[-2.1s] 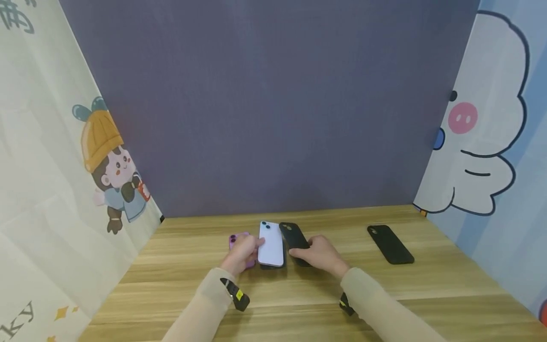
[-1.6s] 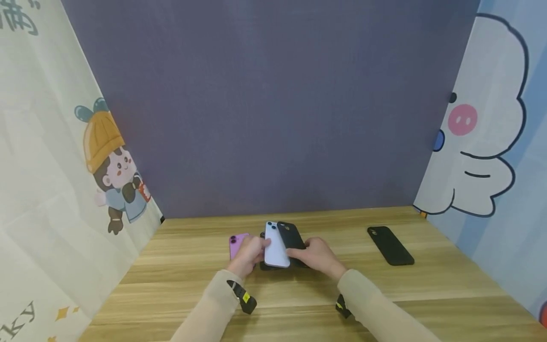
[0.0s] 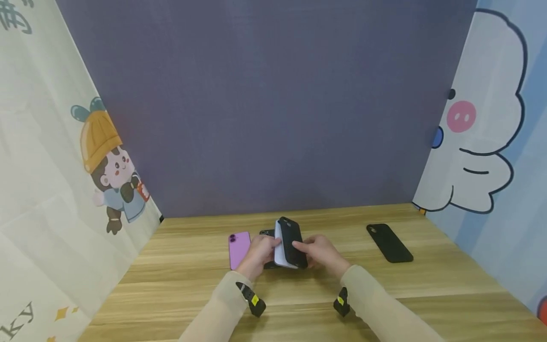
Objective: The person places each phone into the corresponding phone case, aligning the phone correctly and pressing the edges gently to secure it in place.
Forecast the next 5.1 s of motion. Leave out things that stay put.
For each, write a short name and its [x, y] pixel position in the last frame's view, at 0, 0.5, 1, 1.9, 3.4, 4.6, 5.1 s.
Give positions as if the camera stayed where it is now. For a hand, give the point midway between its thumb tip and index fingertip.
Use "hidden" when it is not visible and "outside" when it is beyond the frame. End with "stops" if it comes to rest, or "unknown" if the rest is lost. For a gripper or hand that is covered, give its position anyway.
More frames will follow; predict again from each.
right hand: [299, 248] [300, 248] [301, 249] [311, 239] [314, 240] [319, 237] [319, 239]

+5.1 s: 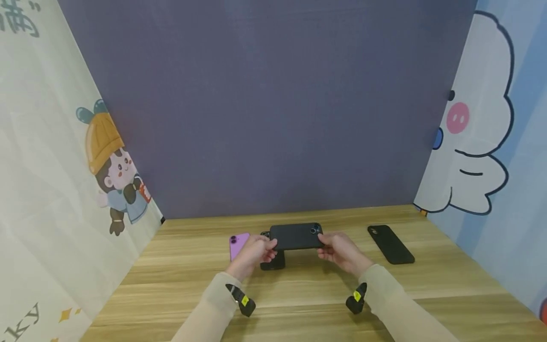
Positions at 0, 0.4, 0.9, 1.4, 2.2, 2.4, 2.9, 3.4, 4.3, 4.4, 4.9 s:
black phone case: [297, 237] [299, 237] [296, 242] [295, 242] [294, 252] [296, 254] [299, 252] [299, 263] [293, 258] stops
left hand: [278, 247] [280, 243] [278, 236] [275, 237] [273, 246] [275, 246] [277, 246] [292, 255] [288, 255] [290, 258] [300, 263]

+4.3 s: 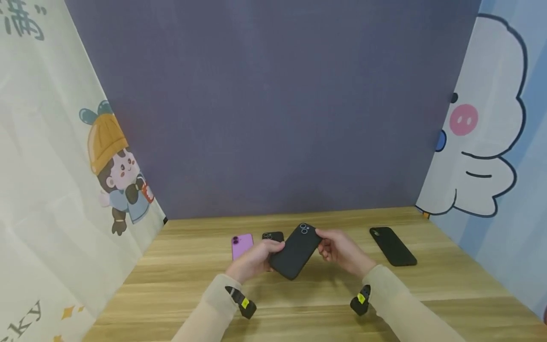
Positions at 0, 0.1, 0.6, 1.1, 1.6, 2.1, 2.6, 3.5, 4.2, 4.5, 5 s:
black phone case: [296, 252] [297, 252] [300, 252] [299, 256] [288, 256] [268, 251] [249, 249] [226, 250] [218, 254] stops
left hand: [291, 249] [293, 252] [303, 256] [306, 263] [292, 259] [272, 257] [255, 253] [230, 254] [224, 259] stops
right hand: [318, 239] [319, 239] [319, 241] [317, 242] [324, 248] [344, 244] [361, 242] [382, 243] [389, 245] [391, 248] [392, 250]

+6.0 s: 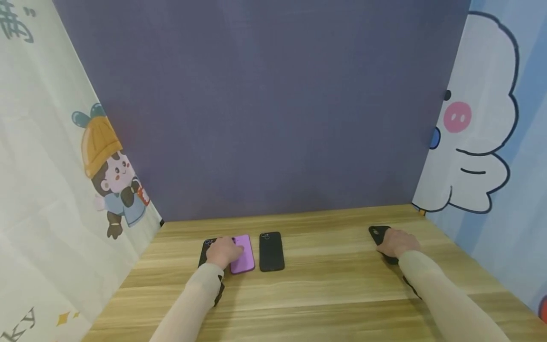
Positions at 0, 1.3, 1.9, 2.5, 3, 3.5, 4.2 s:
purple phone: [242, 254] [243, 253] [244, 254] [243, 252] [246, 251] [249, 247] [261, 246]
black phone case: [389, 245] [388, 245] [388, 247] [390, 249] [380, 248] [365, 247] [346, 246]
left hand: [238, 251] [247, 253] [243, 254] [237, 254] [237, 249] [242, 247] [254, 246]
right hand: [388, 250] [388, 249] [389, 248] [390, 250] [379, 249] [365, 249] [347, 250]

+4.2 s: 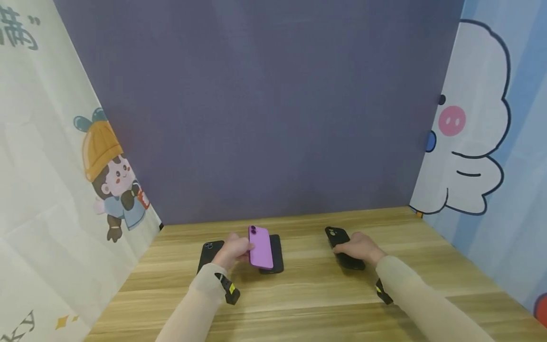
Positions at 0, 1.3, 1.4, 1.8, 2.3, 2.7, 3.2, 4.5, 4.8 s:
purple phone: [261, 247] [282, 246] [284, 246] [287, 246] [285, 245] [284, 244] [285, 243] [285, 244] hidden
black phone case: [344, 248] [314, 245] [312, 246] [306, 243] [302, 244] stops
left hand: [253, 249] [277, 248] [278, 249] [282, 248] [283, 247] [285, 247] [286, 245] [290, 244] [291, 243]
right hand: [345, 252] [315, 251] [313, 251] [306, 249] [302, 250] [300, 248] [304, 239] [305, 246] [306, 246]

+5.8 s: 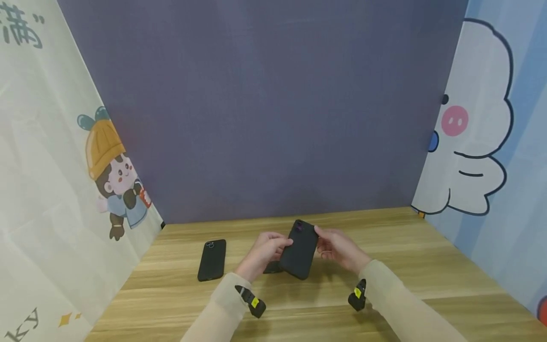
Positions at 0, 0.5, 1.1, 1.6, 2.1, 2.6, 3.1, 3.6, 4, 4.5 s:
black phone case: [299, 249] [298, 250] [298, 252] [298, 246] [298, 235] [299, 229] [301, 231] [305, 236] stops
left hand: [295, 244] [294, 244] [295, 244] [294, 242] [287, 245] stops
right hand: [316, 237] [316, 237] [316, 239] [319, 232] [323, 227] stops

